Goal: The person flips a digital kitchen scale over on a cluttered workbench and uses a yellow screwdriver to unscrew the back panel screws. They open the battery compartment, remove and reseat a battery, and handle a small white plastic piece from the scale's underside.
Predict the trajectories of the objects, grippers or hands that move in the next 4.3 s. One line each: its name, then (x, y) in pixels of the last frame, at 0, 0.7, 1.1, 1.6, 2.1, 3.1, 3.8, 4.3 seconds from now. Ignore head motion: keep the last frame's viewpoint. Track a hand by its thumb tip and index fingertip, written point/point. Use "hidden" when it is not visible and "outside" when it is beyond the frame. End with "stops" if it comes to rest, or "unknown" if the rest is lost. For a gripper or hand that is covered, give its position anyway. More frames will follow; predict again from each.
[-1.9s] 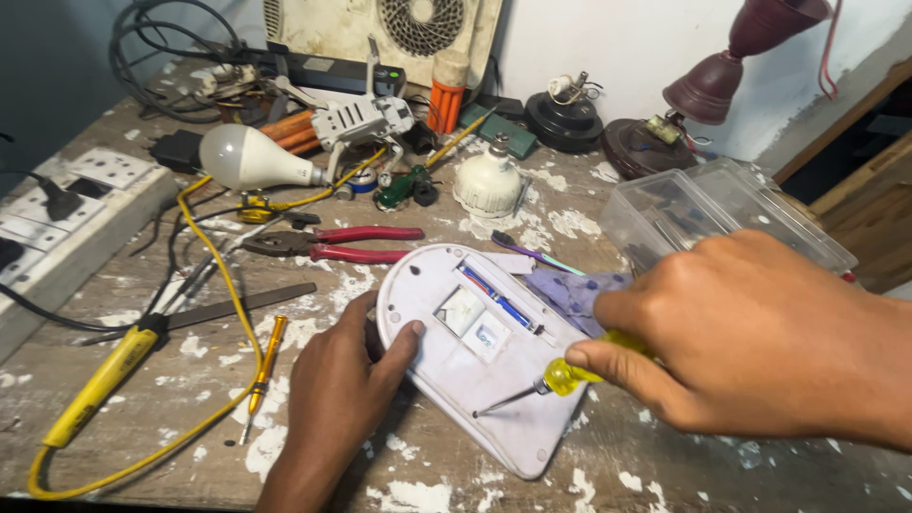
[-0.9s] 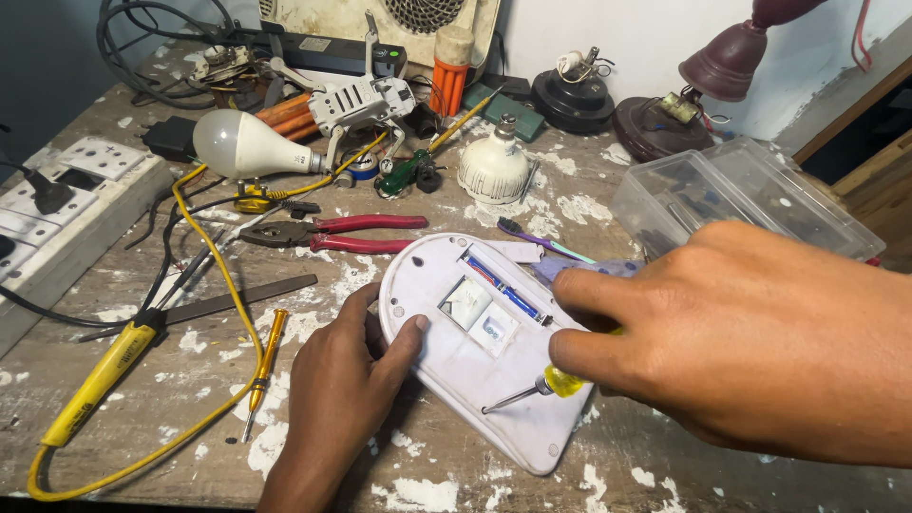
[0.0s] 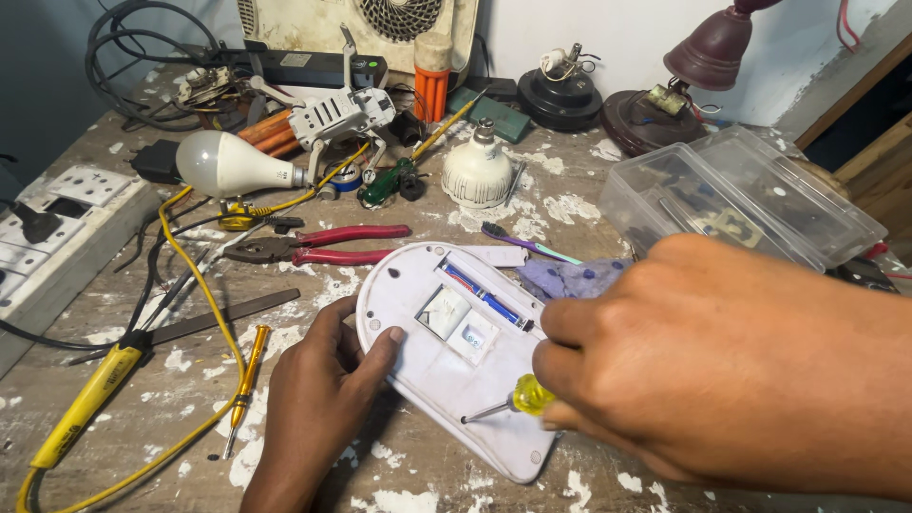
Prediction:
large yellow-handled screwdriver: (533, 395) (511, 405) (516, 418) (500, 403) (460, 424) (469, 433) (517, 417) (517, 415)
white digital kitchen scale: (463, 356) (460, 357) (459, 359) (451, 357) stops
left hand: (401, 335)/(364, 303) (399, 337)/(362, 304) (399, 338)/(357, 302) (392, 339)/(353, 303) (390, 339)/(355, 303) (381, 344)/(344, 320) (387, 343)/(348, 310) (387, 345)/(350, 307)
right hand: (564, 425)/(592, 384) (589, 424)/(568, 387) (555, 453)/(618, 419) (578, 439)/(565, 405) (582, 476)/(600, 441) (564, 425)/(568, 399) (573, 467)/(529, 424) (562, 455)/(599, 417)

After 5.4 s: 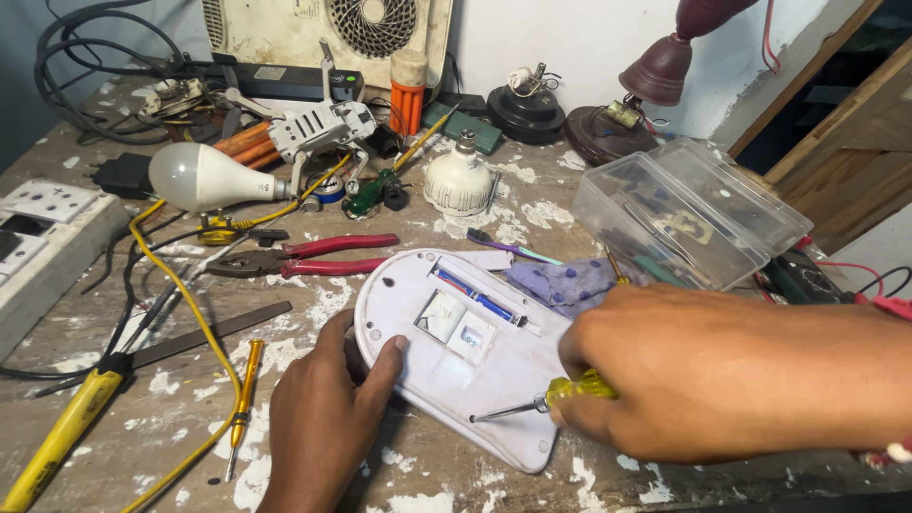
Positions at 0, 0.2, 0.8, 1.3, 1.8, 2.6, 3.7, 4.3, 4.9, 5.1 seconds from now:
large yellow-handled screwdriver: (567, 393) (564, 407) (550, 394) (497, 402) (563, 396) (653, 366) (563, 381) (537, 388) (532, 402) (561, 393)
white digital kitchen scale: (463, 358) (464, 357) (462, 359) (457, 356) (464, 360) (490, 353) (471, 358) stops
left hand: (405, 343)/(359, 312) (405, 343)/(356, 311) (403, 342)/(359, 313) (401, 344)/(357, 314) (400, 347)/(360, 316) (419, 342)/(383, 305) (413, 343)/(370, 310) (409, 345)/(367, 312) stops
right hand: (579, 419)/(610, 386) (639, 423)/(597, 388) (562, 395)/(628, 385) (583, 416)/(584, 380) (563, 424)/(618, 399) (685, 392)/(666, 352) (629, 415)/(594, 379) (563, 402)/(633, 393) (616, 420)/(601, 384) (574, 393)/(619, 386)

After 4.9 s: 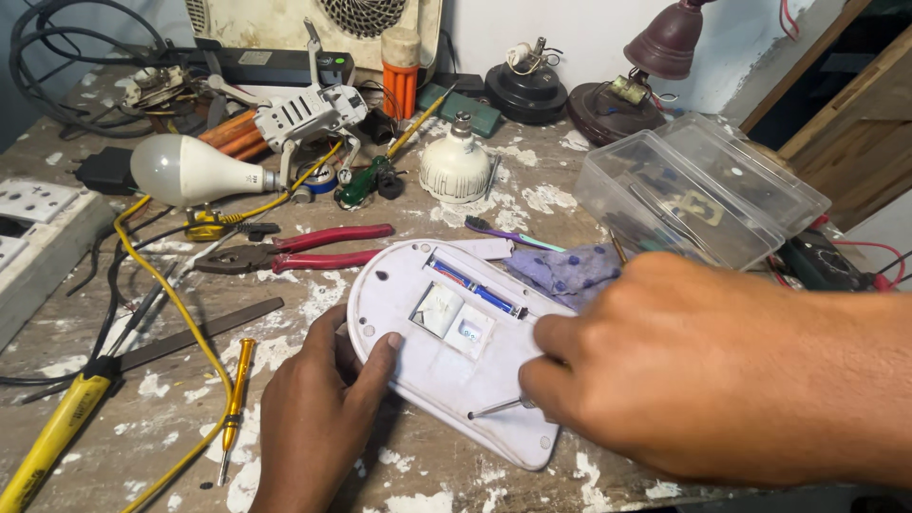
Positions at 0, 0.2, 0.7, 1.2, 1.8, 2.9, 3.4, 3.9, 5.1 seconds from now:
large yellow-handled screwdriver: (524, 400) (556, 390) (500, 394) (544, 369) (525, 363) (572, 378) (586, 272) (468, 308) (612, 286)
white digital kitchen scale: (459, 352) (459, 350) (461, 350) (465, 351) (458, 350) (459, 350) (485, 352) (483, 353) (471, 347)
left hand: (399, 340)/(351, 307) (398, 341)/(351, 307) (401, 338)/(351, 305) (402, 338)/(357, 305) (396, 340)/(349, 308) (397, 341)/(351, 313) (408, 340)/(369, 319) (413, 334)/(364, 311) (636, 259)/(610, 275)
right hand: (613, 419)/(597, 381) (568, 391)/(618, 382) (607, 396)/(602, 361) (561, 365)/(618, 341) (593, 346)/(593, 323) (660, 400)/(616, 370) (586, 286)/(578, 262) (500, 323)/(490, 297) (676, 303)/(690, 301)

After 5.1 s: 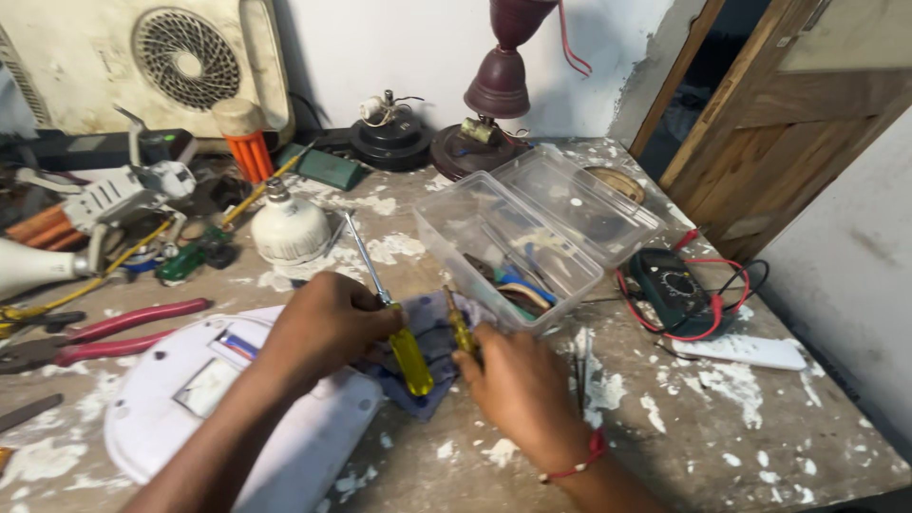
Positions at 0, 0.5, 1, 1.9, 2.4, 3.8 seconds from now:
small amber tester screwdriver: (460, 326) (469, 285) (343, 352) (197, 432) (271, 454) outside
left hand: (401, 316)/(382, 334) (414, 322)/(386, 340) (284, 346)/(319, 342) (92, 472)/(118, 474) (127, 427)/(78, 384) (125, 446)/(86, 392)
right hand: (456, 355)/(480, 349) (485, 299)/(484, 312) (390, 345)/(384, 380) (205, 448)/(212, 425) (269, 481)/(284, 452) outside/(207, 495)

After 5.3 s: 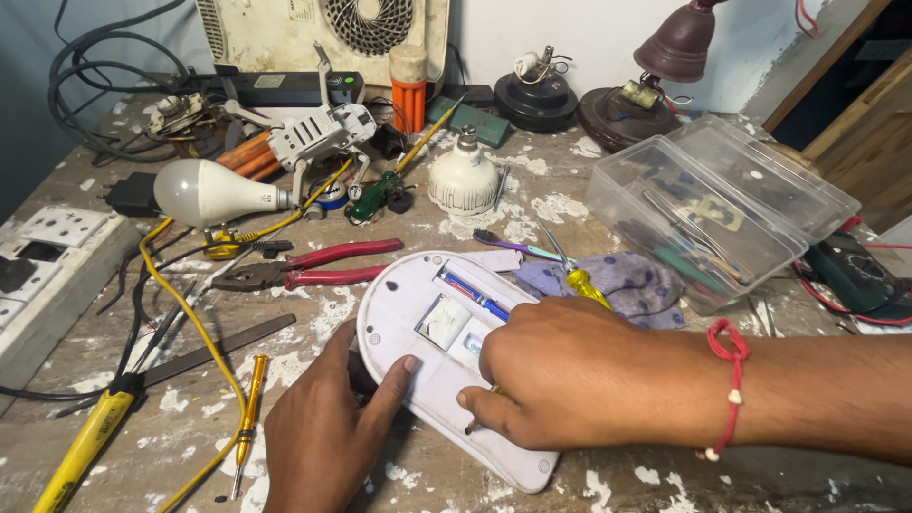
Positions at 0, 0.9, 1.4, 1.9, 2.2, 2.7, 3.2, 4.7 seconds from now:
small amber tester screwdriver: (484, 410) (484, 422) (492, 413) (515, 396) (529, 386) (553, 368) (685, 245) hidden
white digital kitchen scale: (466, 365) (459, 367) (460, 369) (468, 372) (468, 371) (470, 370) (492, 365) (486, 351)
left hand: (415, 362)/(362, 313) (413, 365)/(357, 323) (413, 371)/(359, 330) (416, 373)/(364, 334) (418, 372)/(366, 332) (418, 367)/(365, 333) (425, 356)/(373, 332) (435, 226)/(416, 217)
right hand: (473, 408)/(537, 399) (462, 448)/(480, 404) (470, 437)/(496, 398) (526, 476)/(499, 444) (501, 467)/(521, 422) (512, 383)/(557, 364) (652, 241)/(663, 226) (536, 249)/(528, 226)

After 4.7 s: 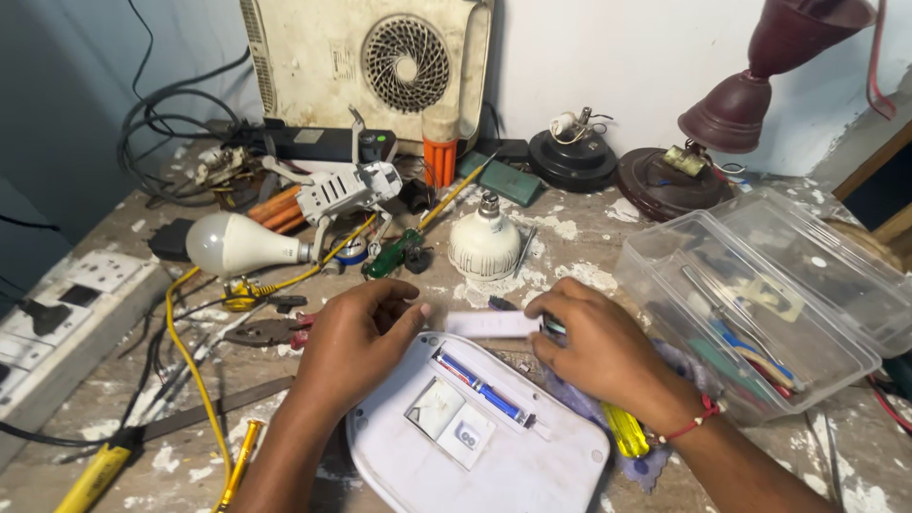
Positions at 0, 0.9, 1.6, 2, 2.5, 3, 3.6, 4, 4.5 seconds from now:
large yellow-handled screwdriver: (616, 416) (616, 416) (604, 392) (593, 309) (587, 318) stops
white plastic battery cover: (493, 325) (489, 332) (462, 320) (462, 329) (463, 330) (476, 334) (564, 355) (539, 352) (549, 359)
purple polka-dot cloth: (641, 420) (641, 420) (641, 420) (641, 420) (641, 420) (623, 415) (708, 453) (678, 418) (638, 425)
left hand: (426, 312)/(411, 297) (451, 350)/(454, 297) (435, 315)/(431, 300) (436, 319)/(426, 282) (436, 330)/(428, 286) (440, 352)/(445, 302) (541, 360)/(544, 317) (547, 379)/(550, 336) (554, 390)/(557, 347)
right hand: (538, 341)/(532, 313) (538, 322)/(534, 346) (605, 404)/(598, 343) (596, 316)/(610, 279) (574, 368)/(594, 350) (596, 352)/(608, 341) (642, 353)/(653, 342) (600, 384)/(610, 366) (585, 388)/(584, 372)

